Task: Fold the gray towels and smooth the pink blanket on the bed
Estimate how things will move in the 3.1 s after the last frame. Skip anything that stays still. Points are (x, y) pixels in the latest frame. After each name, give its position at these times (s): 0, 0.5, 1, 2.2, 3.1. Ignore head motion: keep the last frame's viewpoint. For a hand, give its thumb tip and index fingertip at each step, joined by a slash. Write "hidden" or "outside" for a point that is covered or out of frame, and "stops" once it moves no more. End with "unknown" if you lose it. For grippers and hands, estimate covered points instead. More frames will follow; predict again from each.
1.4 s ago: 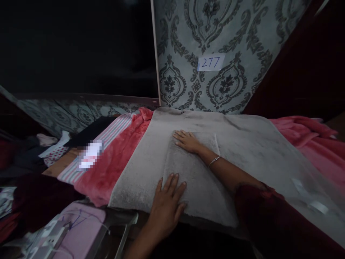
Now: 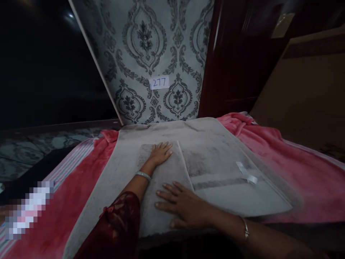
right hand: (170, 232)/(155, 206) (178, 213)/(167, 194) (186, 236)/(170, 205) (164, 223)/(152, 198) (141, 213)/(134, 191)

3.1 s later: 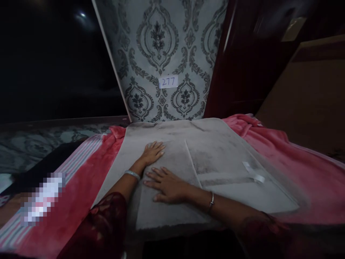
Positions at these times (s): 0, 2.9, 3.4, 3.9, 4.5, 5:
small gray towel with white tags: (204, 177) (180, 173) (175, 178) (175, 179) (176, 177) (179, 176)
right hand: (152, 205)/(144, 185) (256, 169)/(251, 162) (249, 171)/(246, 164) (240, 170)/(236, 165) stops

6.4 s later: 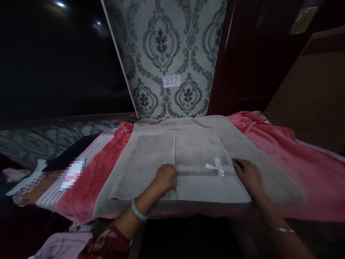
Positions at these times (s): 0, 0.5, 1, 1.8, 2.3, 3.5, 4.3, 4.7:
left hand: (171, 177)/(172, 174) (165, 162)/(164, 155) (151, 170)/(147, 158) (127, 182)/(123, 175) (125, 183)/(123, 178) (142, 157)/(140, 148) (151, 151)/(150, 143) (151, 149)/(150, 142)
right hand: (235, 164)/(232, 160) (236, 163)/(233, 159) (161, 154)/(162, 142) (149, 152)/(150, 145) (138, 150)/(137, 144) (158, 148)/(160, 140) (162, 154)/(163, 145) (215, 166)/(210, 157)

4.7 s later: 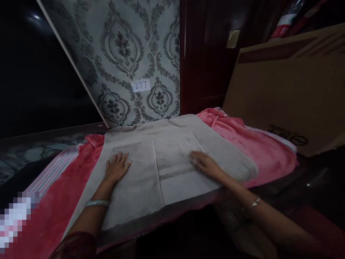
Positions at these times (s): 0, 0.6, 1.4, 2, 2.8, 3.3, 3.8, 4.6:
small gray towel with white tags: (161, 173) (161, 174) (136, 173) (139, 180) stops
left hand: (130, 161)/(127, 154) (160, 164)/(159, 154) (113, 151)/(126, 152) (118, 170)/(118, 169) (111, 180)/(108, 170) (128, 176)/(130, 166) (135, 153)/(131, 147) (121, 150)/(114, 150)
right hand: (194, 163)/(189, 155) (206, 160)/(205, 150) (118, 158)/(114, 148) (155, 160)/(154, 156) (156, 163)/(154, 160) (137, 206)/(130, 189) stops

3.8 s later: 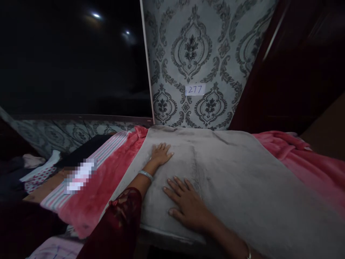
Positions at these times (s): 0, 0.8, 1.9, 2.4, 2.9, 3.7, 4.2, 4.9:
small gray towel with white tags: (170, 186) (170, 186) (171, 180) (180, 183) (209, 175) (208, 190) stops
left hand: (172, 153)/(170, 146) (161, 146)/(154, 143) (164, 158)/(164, 146) (153, 189)/(146, 166) (142, 152)/(133, 141) (170, 154)/(167, 150) (220, 197)/(214, 174) (180, 167)/(178, 156)
right hand: (169, 214)/(162, 189) (168, 213)/(163, 188) (185, 146)/(185, 116) (194, 135)/(195, 129) (266, 115)/(265, 113) (239, 166)/(237, 165) (223, 178)/(218, 165) (220, 180)/(215, 167)

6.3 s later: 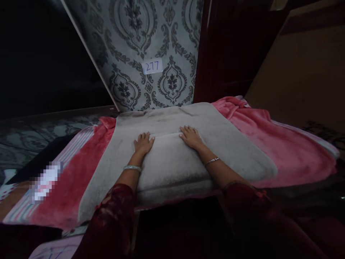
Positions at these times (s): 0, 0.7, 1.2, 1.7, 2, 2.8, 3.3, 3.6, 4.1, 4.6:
small gray towel with white tags: (172, 159) (172, 159) (172, 159) (169, 158) (169, 159) (169, 148) (168, 156) stops
left hand: (152, 137)/(147, 132) (178, 175)/(173, 157) (142, 188)/(145, 169) (127, 184)/(139, 170) (127, 173)/(139, 163) (132, 131)/(134, 135) (139, 145)/(139, 145) (151, 138)/(148, 130) (165, 142)/(160, 135) (148, 137)/(143, 132)
right hand: (181, 135)/(181, 128) (191, 158)/(187, 147) (191, 163)/(188, 152) (214, 174)/(204, 156) (217, 168)/(204, 150) (200, 116)/(196, 124) (196, 137)/(196, 130) (188, 131)/(187, 123) (181, 140)/(180, 132) (180, 138)/(179, 131)

